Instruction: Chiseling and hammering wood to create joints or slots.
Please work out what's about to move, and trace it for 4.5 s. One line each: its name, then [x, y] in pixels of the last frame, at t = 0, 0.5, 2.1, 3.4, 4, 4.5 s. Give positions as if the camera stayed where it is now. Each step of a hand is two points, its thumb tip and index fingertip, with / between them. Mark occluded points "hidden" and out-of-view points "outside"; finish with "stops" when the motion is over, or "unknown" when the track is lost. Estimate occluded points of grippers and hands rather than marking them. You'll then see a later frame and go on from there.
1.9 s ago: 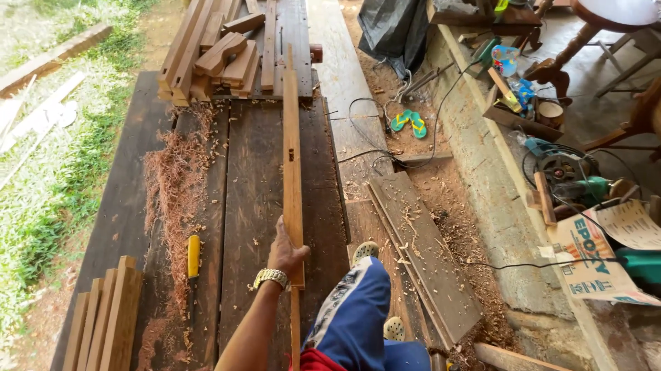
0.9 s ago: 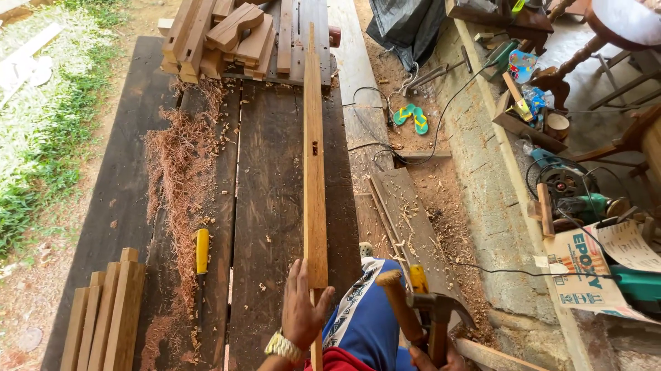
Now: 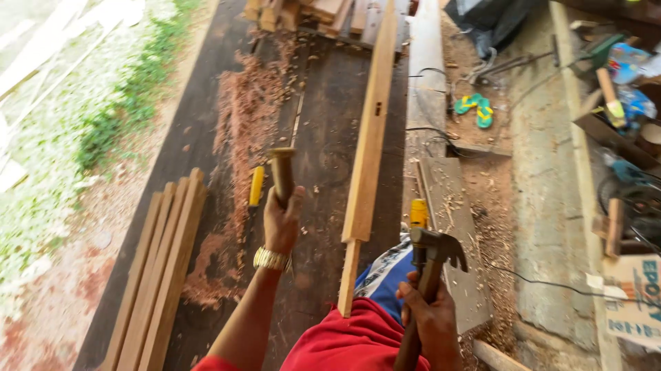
long wooden rail with mortise and tenons: [374, 122] [374, 122] [385, 110] [380, 100] [383, 92] [384, 97]
claw hammer: [426, 283] [376, 262] [522, 241] [518, 221] [400, 48] [385, 50]
wide chisel with wooden handle: [283, 191] [287, 216] stops
chisel with yellow and black handle: [418, 225] [352, 210] [276, 202] stops
left hand: [300, 189]/[296, 187] [307, 223]/[297, 211] [386, 187]/[358, 157] [374, 187]/[353, 163] [379, 173]/[355, 161] [388, 180]/[362, 168]
right hand: [404, 285]/[410, 277] [355, 269]/[361, 262] [506, 257]/[516, 251] [517, 238]/[521, 233] [392, 53]/[391, 37] [380, 58]/[378, 42]

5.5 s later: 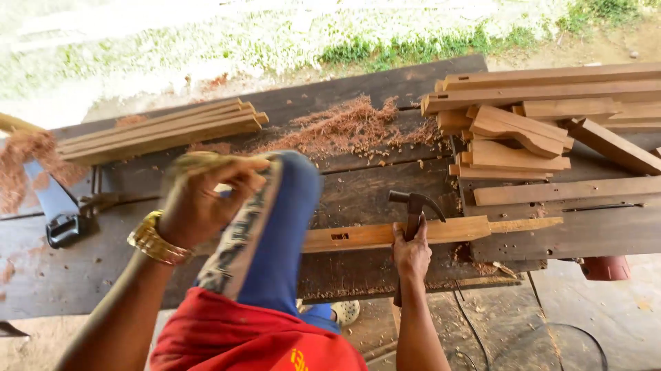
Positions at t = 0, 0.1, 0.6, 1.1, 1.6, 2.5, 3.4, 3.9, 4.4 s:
long wooden rail with mortise and tenons: [346, 238] [346, 238] [346, 238] [346, 238] [346, 238] [357, 192] [354, 188] [364, 197] [367, 217]
claw hammer: [411, 225] [412, 224] [412, 217] [409, 220] [410, 217] [414, 216] [411, 215] stops
narrow chisel with plain yellow handle: [265, 160] [265, 160] [265, 160] [265, 160] [265, 160] [266, 160] [272, 164] [292, 121] [309, 143]
left hand: [256, 180]/[265, 163] [229, 173]/[235, 163] [256, 286]/[251, 276] [253, 280]/[264, 267] [228, 290]/[233, 279] [264, 162]/[266, 156] [270, 162]/[278, 153] [296, 119]/[304, 113] unknown
right hand: [395, 225]/[426, 215] [395, 224]/[427, 213] [395, 224]/[423, 214] [392, 220]/[421, 212] [392, 222]/[426, 214] [397, 225]/[425, 207] [394, 215]/[433, 209] [388, 209]/[433, 214] [394, 212]/[432, 216]

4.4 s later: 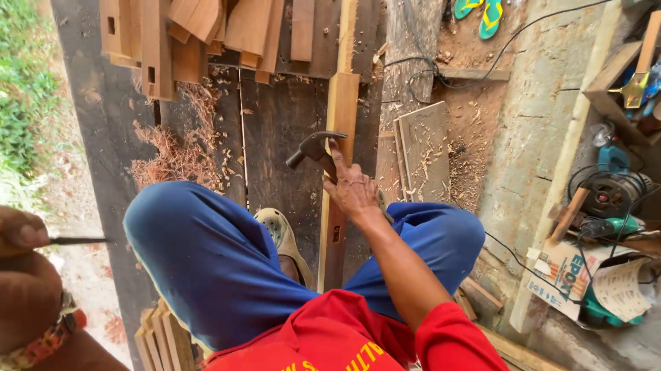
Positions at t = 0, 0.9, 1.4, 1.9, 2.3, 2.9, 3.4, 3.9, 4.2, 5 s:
long wooden rail with mortise and tenons: [334, 222] [348, 291] stops
claw hammer: [325, 163] [458, 290] [434, 304] [428, 305] [425, 307] [425, 306] [426, 306] [427, 309] [427, 312] [442, 326]
narrow chisel with plain yellow handle: [220, 270] [350, 262] [363, 245] [355, 233] [346, 238] [350, 238] [367, 235] [370, 237] [370, 237] [378, 248]
right hand: [324, 182]/[335, 140] [435, 309]/[448, 276] [407, 327]/[414, 310] [401, 328]/[413, 308] [400, 334]/[413, 315] [401, 333]/[412, 314] [401, 334]/[411, 315] [402, 336]/[410, 323] [403, 340]/[412, 323] [412, 357]/[431, 336]

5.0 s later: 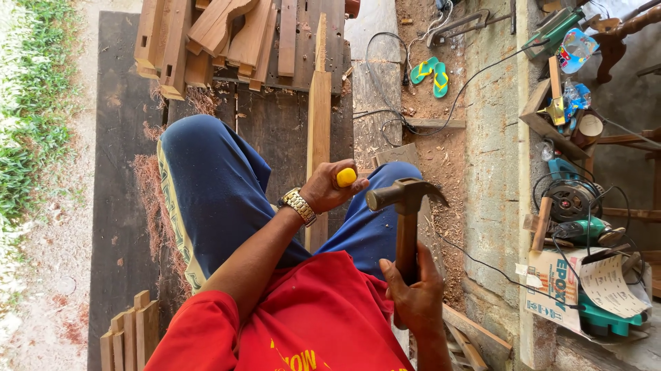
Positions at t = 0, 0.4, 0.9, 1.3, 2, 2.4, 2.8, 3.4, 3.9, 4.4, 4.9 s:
claw hammer: [406, 229] [451, 238] [373, 218] [364, 213] [361, 212] [577, 309] [387, 214] [369, 224] [399, 235] [397, 237] [396, 241]
narrow chisel with plain yellow handle: [345, 178] [346, 184] [338, 185] [338, 187] [339, 189] [340, 190] [336, 189] [336, 194] [341, 226] [324, 160] [318, 167]
left hand: [369, 183]/[354, 181] [369, 190]/[353, 189] [354, 198]/[353, 191] [360, 192]/[351, 190] [356, 197]/[355, 188] [361, 195]/[346, 194] [356, 200]/[352, 193] [347, 205]/[345, 201] [352, 235]/[347, 224] [350, 165]/[339, 174] [347, 167]/[330, 177]
right hand: [382, 263]/[399, 245] [408, 258]/[429, 237] [369, 255]/[383, 227] [380, 239]/[388, 230] [372, 243]/[383, 231] [446, 246]/[468, 248] [382, 245]/[399, 249] [364, 254]/[377, 253] [380, 262]/[390, 266] stops

